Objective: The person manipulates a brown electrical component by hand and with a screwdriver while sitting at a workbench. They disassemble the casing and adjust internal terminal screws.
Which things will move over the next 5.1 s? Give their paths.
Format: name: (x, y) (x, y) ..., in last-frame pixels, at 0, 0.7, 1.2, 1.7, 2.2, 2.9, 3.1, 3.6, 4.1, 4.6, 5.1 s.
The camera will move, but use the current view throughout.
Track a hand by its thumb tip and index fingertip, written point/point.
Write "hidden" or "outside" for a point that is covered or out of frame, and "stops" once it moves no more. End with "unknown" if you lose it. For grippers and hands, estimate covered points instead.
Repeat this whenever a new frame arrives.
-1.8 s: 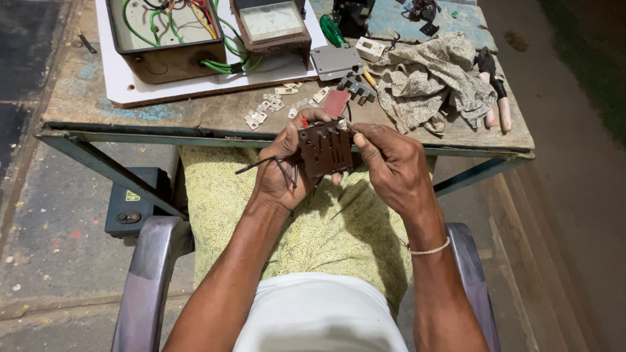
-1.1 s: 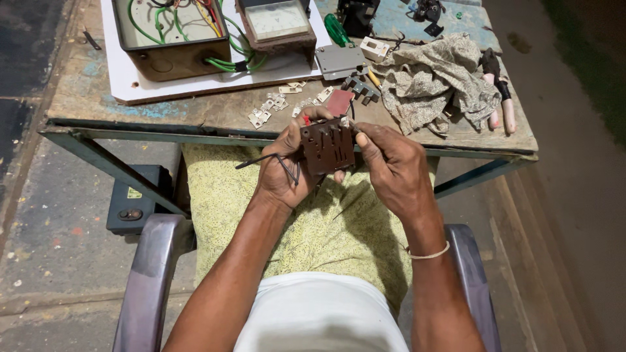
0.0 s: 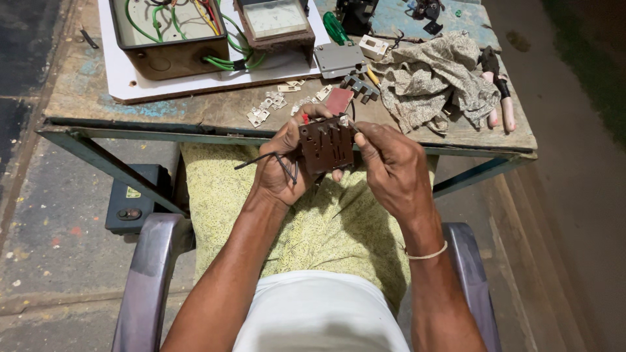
brown slotted cover plate: (327, 146) (325, 150) (330, 149) (330, 150) (328, 151) (332, 152) (327, 149) (331, 144) (339, 142) stops
left hand: (287, 119)/(325, 115) (290, 121)/(325, 119) (295, 121)/(327, 119) (294, 123)/(328, 121) (292, 119)/(328, 122) (297, 121)/(331, 123) (292, 120)/(327, 118) (295, 126)/(322, 115) (315, 143)/(330, 122) (319, 138)/(332, 122) (310, 142)/(333, 126)
right hand: (357, 136)/(353, 126) (358, 141)/(352, 132) (355, 137)/(353, 138) (355, 135)/(352, 140) (356, 140)/(354, 137) (359, 135)/(352, 143) (358, 135)/(353, 139) (325, 165)/(354, 131) (315, 166)/(353, 120) (316, 163)/(355, 123) (318, 165)/(354, 127)

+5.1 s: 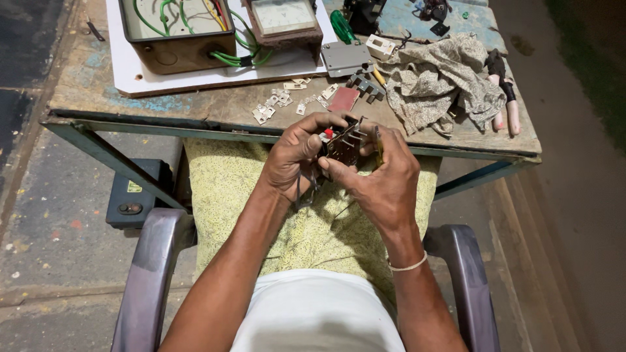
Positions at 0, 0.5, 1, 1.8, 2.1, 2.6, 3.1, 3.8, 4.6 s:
brown slotted cover plate: (345, 144) (347, 143) (346, 145) (349, 147) (349, 147) (356, 147) (364, 147) (373, 147) (410, 115)
yellow-handled screwdriver: (379, 149) (380, 148) (381, 149) (383, 150) (385, 152) (390, 154) (396, 159) (402, 164) (432, 116)
left hand: (316, 141)/(338, 125) (324, 138)/(339, 124) (320, 136)/(340, 124) (319, 135)/(337, 121) (318, 130)/(337, 121) (322, 129)/(343, 119) (328, 131)/(346, 117) (337, 134)/(352, 118) (305, 110)/(341, 100)
right hand: (322, 164)/(360, 127) (324, 162)/(362, 129) (326, 163)/(363, 131) (326, 160)/(367, 132) (330, 157)/(368, 132) (336, 154)/(373, 135) (342, 155)/(385, 132) (349, 159)/(390, 129) (389, 124)/(431, 112)

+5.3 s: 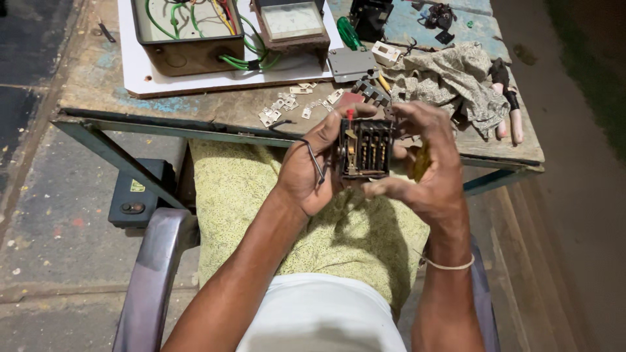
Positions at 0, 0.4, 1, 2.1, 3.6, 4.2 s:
black relay body with red button and wires: (366, 148) (363, 153) (335, 155) (320, 187) (331, 182) (340, 177)
yellow-handled screwdriver: (422, 159) (416, 157) (382, 158) (363, 191) (360, 175) (371, 170)
left hand: (330, 110)/(366, 108) (327, 112)/(376, 124) (280, 159)/(312, 133) (305, 168)/(305, 180) (304, 179)/(311, 170) (322, 198)/(319, 159)
right hand: (363, 183)/(392, 110) (358, 195)/(392, 105) (328, 186)/(375, 104) (320, 213)/(351, 140) (337, 184)/(338, 162) (345, 175)/(346, 155)

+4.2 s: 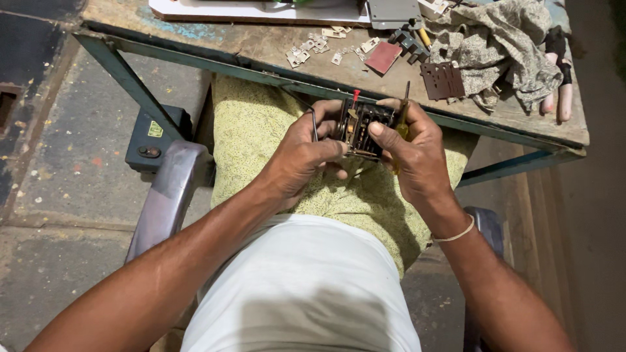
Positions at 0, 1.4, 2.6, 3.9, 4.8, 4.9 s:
yellow-handled screwdriver: (402, 125) (414, 121) (418, 127) (407, 132) stops
left hand: (345, 148)/(346, 110) (340, 151)/(323, 116) (351, 152)/(353, 137) (348, 167)/(357, 151) (349, 165)/(353, 155) (348, 165)/(352, 155)
right hand: (373, 125)/(376, 107) (382, 116)/(394, 100) (388, 120)/(395, 103) (362, 139)/(383, 105) (360, 138)/(378, 106) (360, 138)/(378, 108)

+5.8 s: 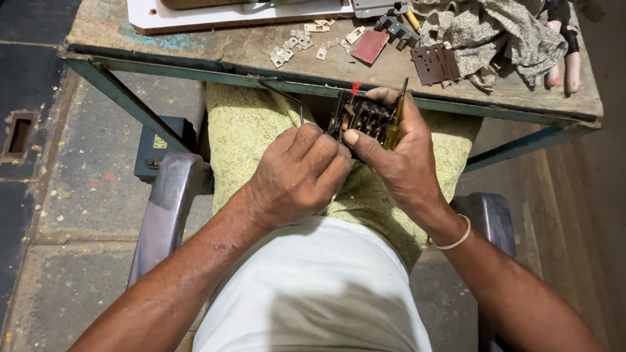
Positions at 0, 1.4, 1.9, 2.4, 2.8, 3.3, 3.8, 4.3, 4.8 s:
black relay body with red button and wires: (363, 120) (364, 124) (366, 124) (365, 122) (363, 122) (367, 118) (359, 122) (355, 127) (355, 131)
left hand: (337, 163)/(340, 151) (338, 164)/(338, 156) (339, 164)/(340, 156) (338, 166)/(344, 150) (335, 157)/(342, 136) (325, 131)/(300, 91) (334, 137)/(333, 127) (323, 137)/(330, 130) (324, 128)/(326, 127)
right hand: (348, 135)/(367, 98) (345, 139)/(366, 102) (349, 139)/(368, 104) (354, 137)/(370, 104) (367, 121)/(371, 96) (374, 117)/(371, 99) (358, 125)/(369, 103) (352, 130)/(364, 107) (353, 135)/(365, 107)

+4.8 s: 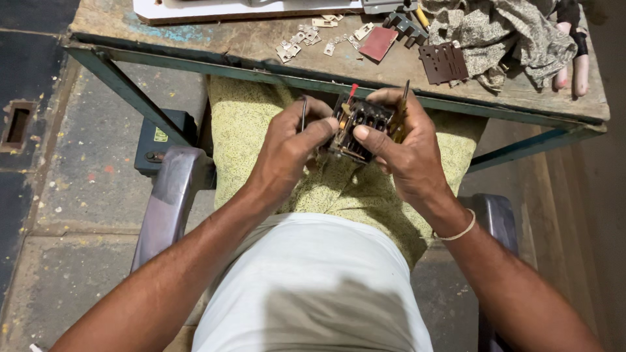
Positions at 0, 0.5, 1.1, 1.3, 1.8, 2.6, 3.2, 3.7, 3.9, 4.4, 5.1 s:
black relay body with red button and wires: (359, 128) (345, 146) stops
yellow-handled screwdriver: (400, 120) (381, 132) stops
left hand: (328, 124)/(329, 123) (330, 117)/(335, 127) (328, 118)/(335, 134) (327, 118)/(334, 135) stops
right hand: (357, 132)/(370, 104) (341, 151)/(350, 97) (346, 145)/(340, 109) (347, 145)/(340, 111) (346, 145)/(339, 108) (347, 140)/(340, 108) (347, 141)/(340, 104) (345, 142)/(340, 102) (346, 141)/(339, 109) (346, 141)/(338, 110) (346, 144)/(345, 94)

